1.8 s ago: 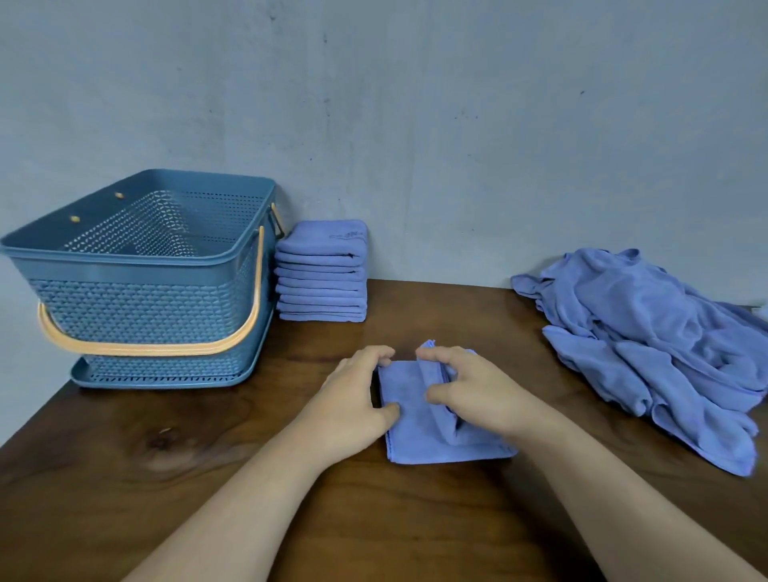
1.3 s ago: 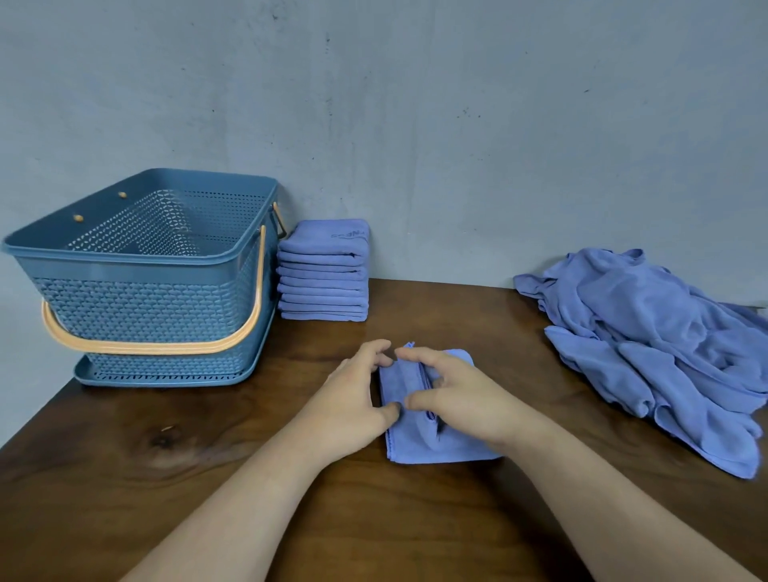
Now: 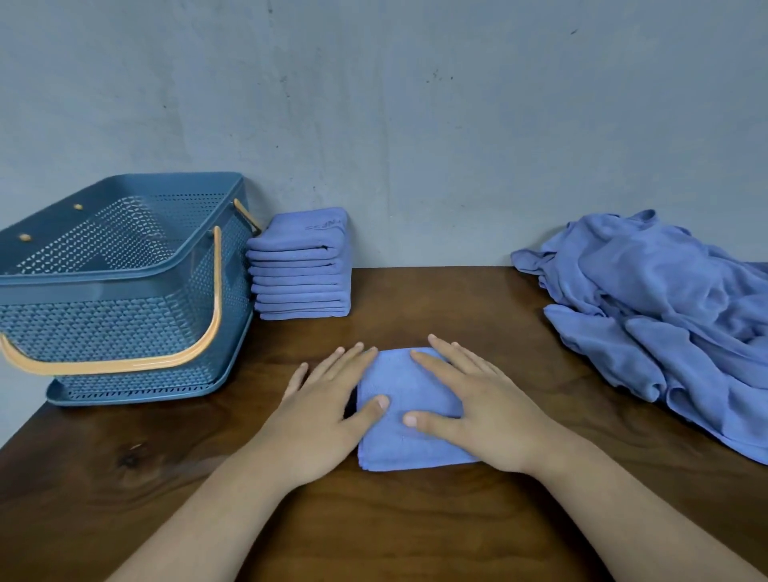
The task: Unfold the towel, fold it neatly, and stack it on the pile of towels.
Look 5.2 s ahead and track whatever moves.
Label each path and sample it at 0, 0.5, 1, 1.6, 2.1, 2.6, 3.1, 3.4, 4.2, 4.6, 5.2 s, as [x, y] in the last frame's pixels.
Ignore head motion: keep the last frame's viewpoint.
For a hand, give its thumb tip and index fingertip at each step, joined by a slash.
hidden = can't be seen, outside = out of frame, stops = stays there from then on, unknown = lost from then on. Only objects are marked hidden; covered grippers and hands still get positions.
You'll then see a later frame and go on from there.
blue towel: [418, 406] [420, 401] [409, 371] [309, 237] [299, 211] [303, 216] [290, 217] stops
blue towel: hidden hidden hidden hidden hidden hidden hidden hidden [674, 253] [572, 279] [523, 346]
left hand: [383, 390]/[378, 342] [392, 386]/[349, 329] [361, 343]/[350, 322] [262, 310]/[272, 289] [297, 321]/[309, 305] [301, 325]/[312, 311] [341, 350]/[348, 331] [440, 384]/[452, 363] [630, 219]/[617, 228] [479, 221]/[472, 227] [428, 349]/[443, 349]
right hand: [407, 415]/[413, 346] [443, 363]/[457, 356] [433, 352]/[421, 326] [306, 234]/[274, 168] [307, 220]/[309, 213] [316, 204]/[324, 191] [490, 332]/[480, 313] [606, 333]/[597, 314] [682, 325]/[683, 302] [658, 323]/[664, 293] [599, 311]/[593, 312]

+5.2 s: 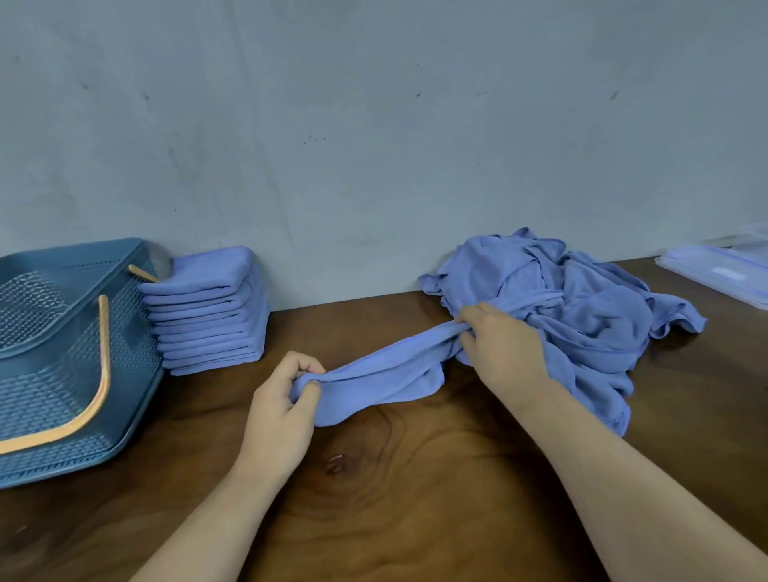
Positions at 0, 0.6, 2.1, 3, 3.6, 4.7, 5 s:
blue towel: [402, 366] [356, 409] [381, 474] [384, 476] [381, 464] [374, 467] [369, 460]
left hand: [312, 384]/[322, 382] [321, 367]/[335, 348] [320, 384]/[321, 392] [324, 403]/[332, 371] [285, 357]/[290, 369] [299, 385]/[292, 386] [305, 380]/[299, 371]
right hand: [469, 324]/[465, 326] [413, 364]/[381, 335] [401, 380]/[398, 356] [445, 374]/[421, 356] [441, 360]/[426, 340] [447, 375]/[426, 346] [409, 375]/[397, 347]

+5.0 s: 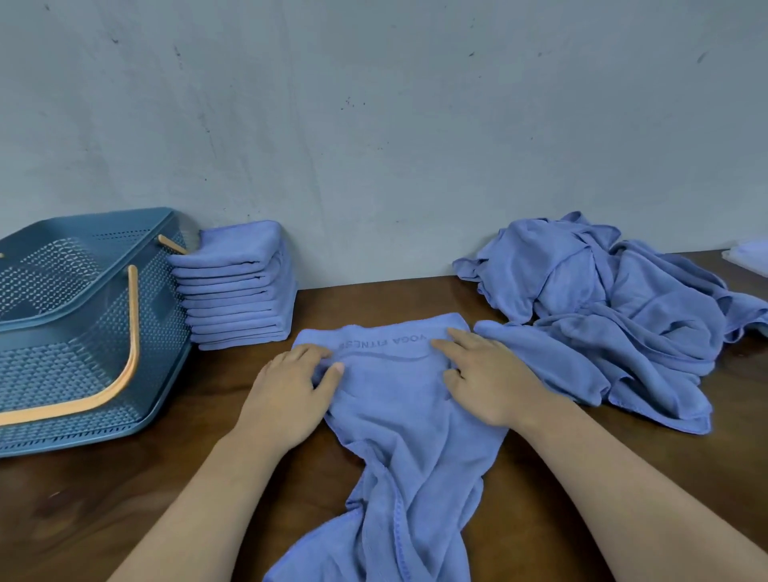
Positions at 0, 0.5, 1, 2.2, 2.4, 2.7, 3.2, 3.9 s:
blue towel: [402, 450] [400, 404] [396, 397] [395, 379] [395, 380] [398, 378] [405, 378] [427, 415]
left hand: [339, 363]/[333, 353] [356, 321]/[340, 298] [343, 306]/[346, 313] [286, 372]/[296, 374] [340, 387]/[353, 379] [414, 456]/[405, 449] [370, 402]/[370, 414] [377, 405]/[387, 393]
right hand: [448, 364]/[435, 333] [436, 315]/[431, 288] [445, 296]/[438, 300] [492, 365]/[482, 362] [484, 403]/[458, 393] [471, 376]/[464, 380] [489, 407]/[458, 390] [501, 368]/[478, 358]

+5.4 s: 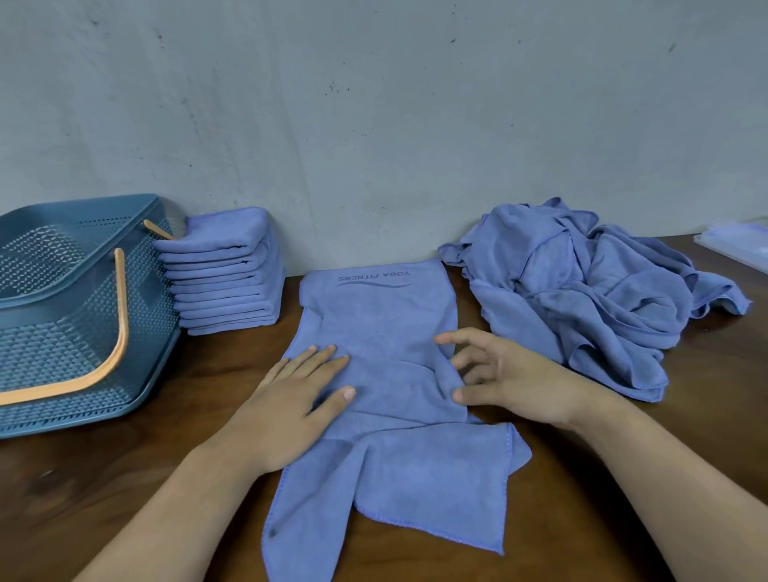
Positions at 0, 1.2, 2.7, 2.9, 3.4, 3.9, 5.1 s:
blue towel: [390, 402] [399, 431] [396, 444] [394, 443] [397, 440] [400, 459] [377, 359]
left hand: [349, 389]/[349, 352] [301, 548]/[319, 537] outside outside [272, 531]/[272, 567] [264, 528]/outside [281, 265]/[272, 271]
right hand: [452, 397]/[433, 342] [546, 435]/[522, 417] [554, 525]/[498, 501] [524, 518]/[496, 500] [544, 459]/[539, 464] [558, 457]/[538, 449] [459, 262]/[441, 246]

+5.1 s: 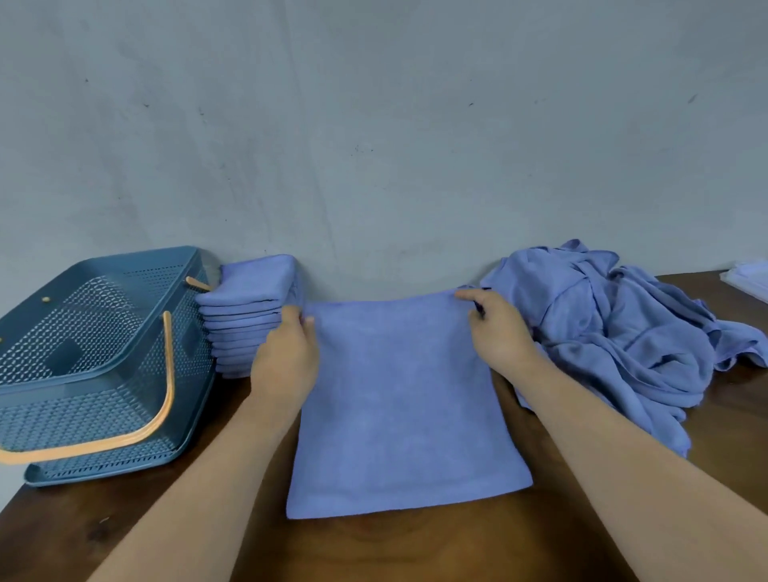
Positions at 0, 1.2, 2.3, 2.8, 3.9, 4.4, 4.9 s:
blue towel: [398, 406] [422, 527] [416, 496] [415, 482] [415, 477] [415, 474] [414, 484]
left hand: [310, 319]/[302, 322] [407, 476]/[392, 421] [311, 418]/[315, 421] [317, 396]/[311, 386] [318, 402]/[320, 377] [327, 411]/[322, 383] [353, 414]/[351, 387]
right hand: [475, 311]/[459, 295] [429, 468]/[427, 415] [494, 391]/[497, 394] [489, 394]/[472, 394] [474, 403]/[465, 378] [465, 395]/[469, 362] [452, 402]/[440, 372]

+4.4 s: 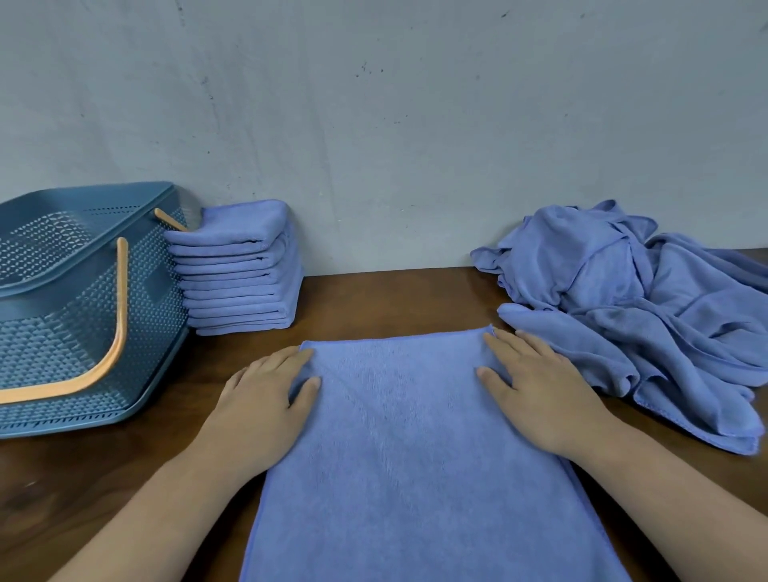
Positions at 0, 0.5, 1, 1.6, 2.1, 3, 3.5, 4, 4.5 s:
blue towel: [416, 456] [417, 465] [414, 462] [415, 483] [433, 493] [433, 493] [433, 493] [432, 502] [433, 499]
left hand: [313, 375]/[309, 345] [343, 375]/[344, 347] [351, 395]/[334, 340] [367, 428]/[356, 384] [399, 511]/[387, 428] [420, 491]/[378, 399] [427, 547]/[417, 460] outside outside
right hand: [482, 365]/[487, 328] [468, 367]/[455, 331] [456, 388]/[453, 335] [446, 425]/[433, 386] [496, 548]/[514, 439] [469, 438]/[481, 369] [460, 528]/[449, 438] outside outside

